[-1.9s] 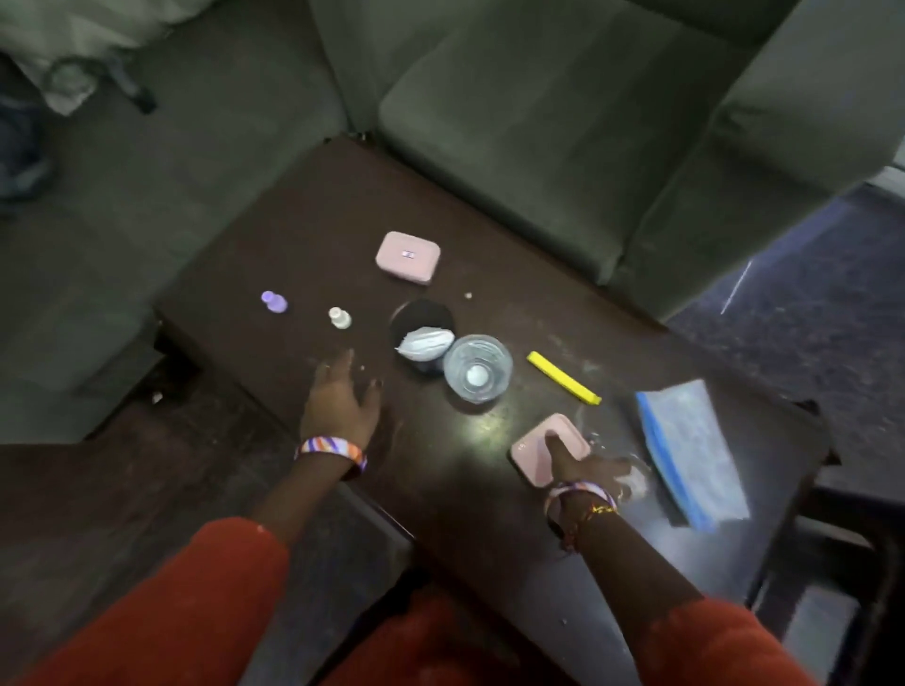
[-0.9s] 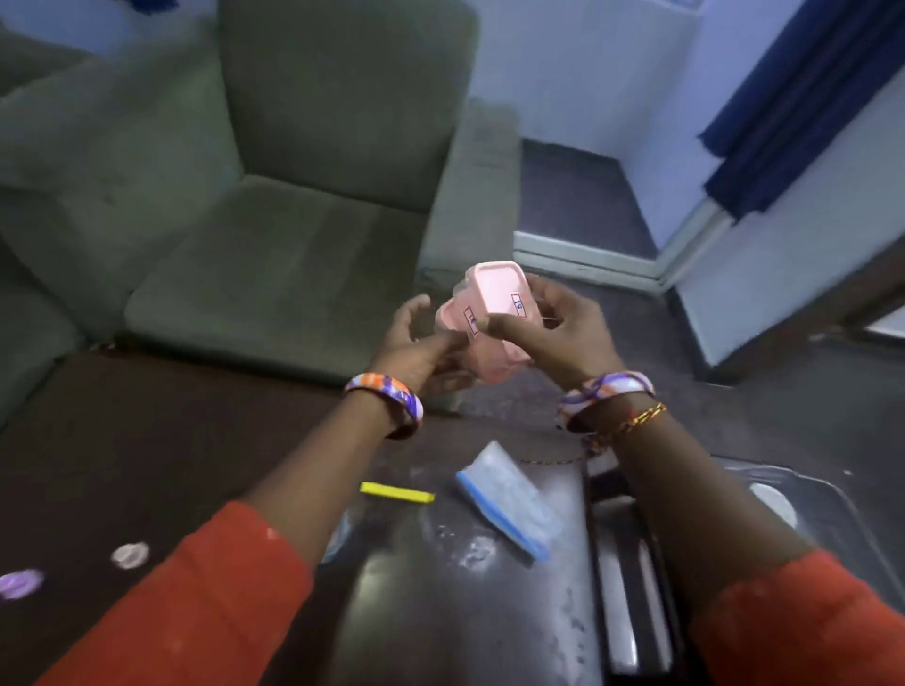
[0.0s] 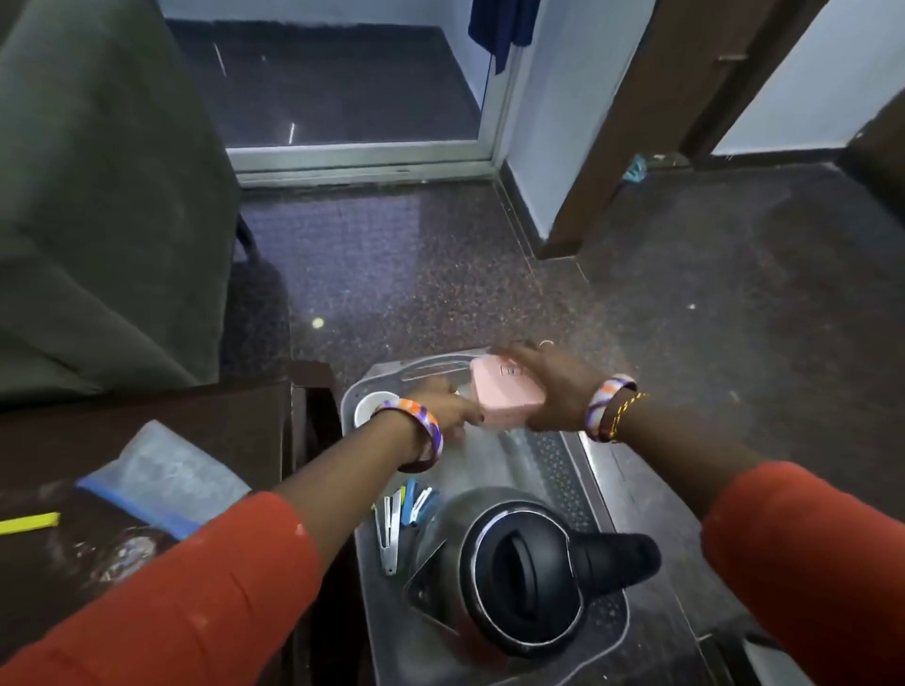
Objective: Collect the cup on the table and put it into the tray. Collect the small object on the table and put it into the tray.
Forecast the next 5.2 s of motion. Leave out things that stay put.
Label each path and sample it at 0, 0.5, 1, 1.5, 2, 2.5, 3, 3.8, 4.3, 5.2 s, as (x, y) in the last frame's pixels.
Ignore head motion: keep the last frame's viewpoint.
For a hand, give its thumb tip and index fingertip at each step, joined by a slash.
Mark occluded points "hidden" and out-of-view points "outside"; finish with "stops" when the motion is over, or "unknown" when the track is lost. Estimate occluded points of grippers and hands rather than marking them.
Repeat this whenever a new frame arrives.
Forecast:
pink lidded box: (506, 385) (488, 399) (475, 389) (494, 391) stops
pink lidded box: (503, 417) (483, 424) (477, 414) hidden hidden hidden hidden (489, 408) stops
small purple bottle: outside outside outside outside outside outside outside outside (417, 420) (481, 442)
small cream bottle: outside outside outside outside outside outside outside (42, 656) (486, 368) (519, 437)
left hand: (486, 425)/(478, 398) (436, 409)/(443, 390) (429, 398)/(436, 382) (213, 422)/(239, 406) outside outside outside outside (409, 415)/(428, 392) (507, 437)/(500, 432)
right hand: (523, 420)/(495, 343) (518, 434)/(499, 369) (509, 423)/(479, 382) (297, 420)/(266, 380) outside outside outside outside (445, 402)/(452, 379) (525, 436)/(518, 436)

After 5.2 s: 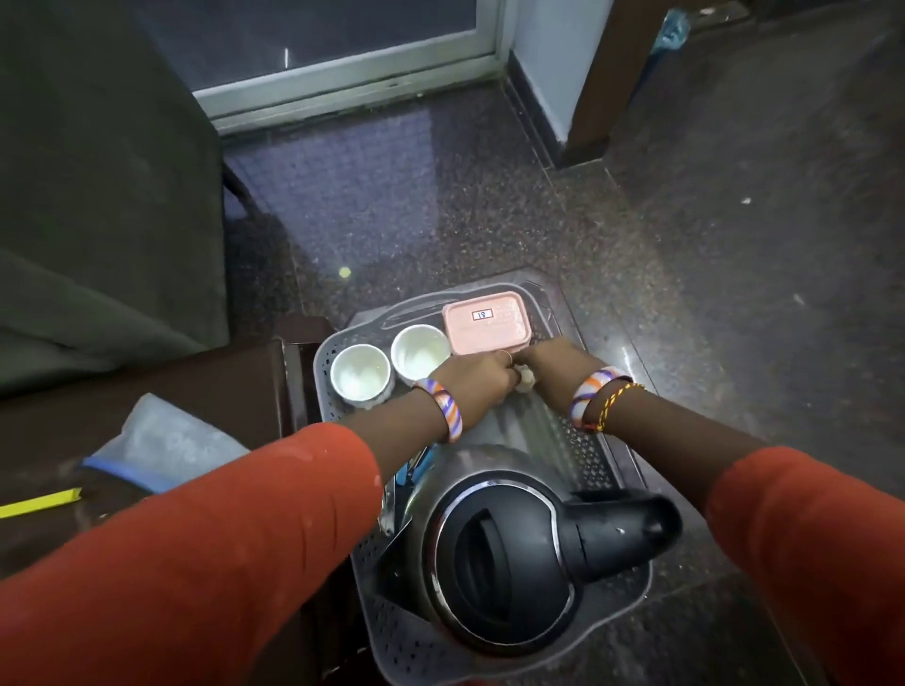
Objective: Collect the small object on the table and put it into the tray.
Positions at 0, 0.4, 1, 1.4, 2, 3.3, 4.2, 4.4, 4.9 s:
small purple bottle: (466, 391) (492, 392) stops
yellow stick: (37, 504) (37, 504) (37, 504) (37, 504) (76, 513) (370, 467) (375, 486) stops
clear zip bag with blue seal: (163, 448) (163, 448) (163, 448) (163, 448) (159, 494) (203, 460) (154, 487) (75, 471) (204, 243)
left hand: (505, 381)/(499, 376) (346, 366)/(365, 350) outside (6, 572)/(33, 548) (18, 532)/(43, 511) (241, 512)/(251, 470) (112, 455)/(159, 473) (87, 465)/(71, 461) (175, 247)/(125, 271)
right hand: (526, 378)/(519, 378) (416, 316)/(399, 309) (35, 542)/(33, 519) (150, 491)/(160, 444) (144, 573)/(163, 509) (367, 499)/(364, 511) (210, 503)/(199, 479) (109, 562)/(108, 518) (169, 386)/(213, 268)

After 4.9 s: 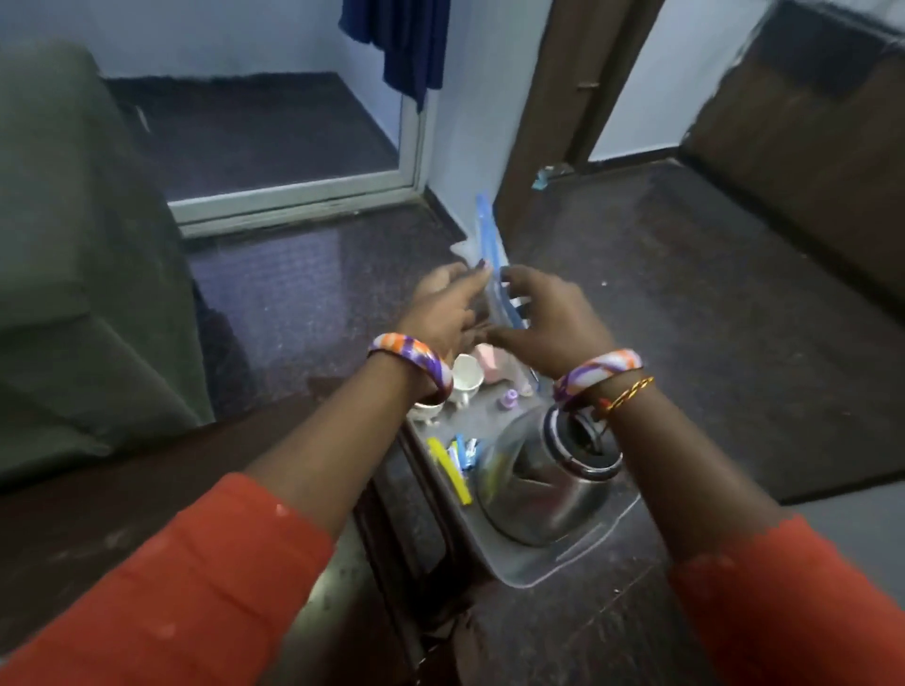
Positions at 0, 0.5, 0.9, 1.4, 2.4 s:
clear zip bag with blue seal: (489, 269) (584, 361) (574, 366) (585, 377) (581, 385)
left hand: (487, 269)/(484, 275) (538, 348)/(547, 348) (516, 357)/(524, 356) (567, 358)/(548, 370) (571, 363)/(544, 385)
right hand: (478, 328)/(485, 281) (616, 382)/(600, 375) (596, 364)/(588, 355) (595, 370)/(587, 369) (600, 424)/(583, 388)

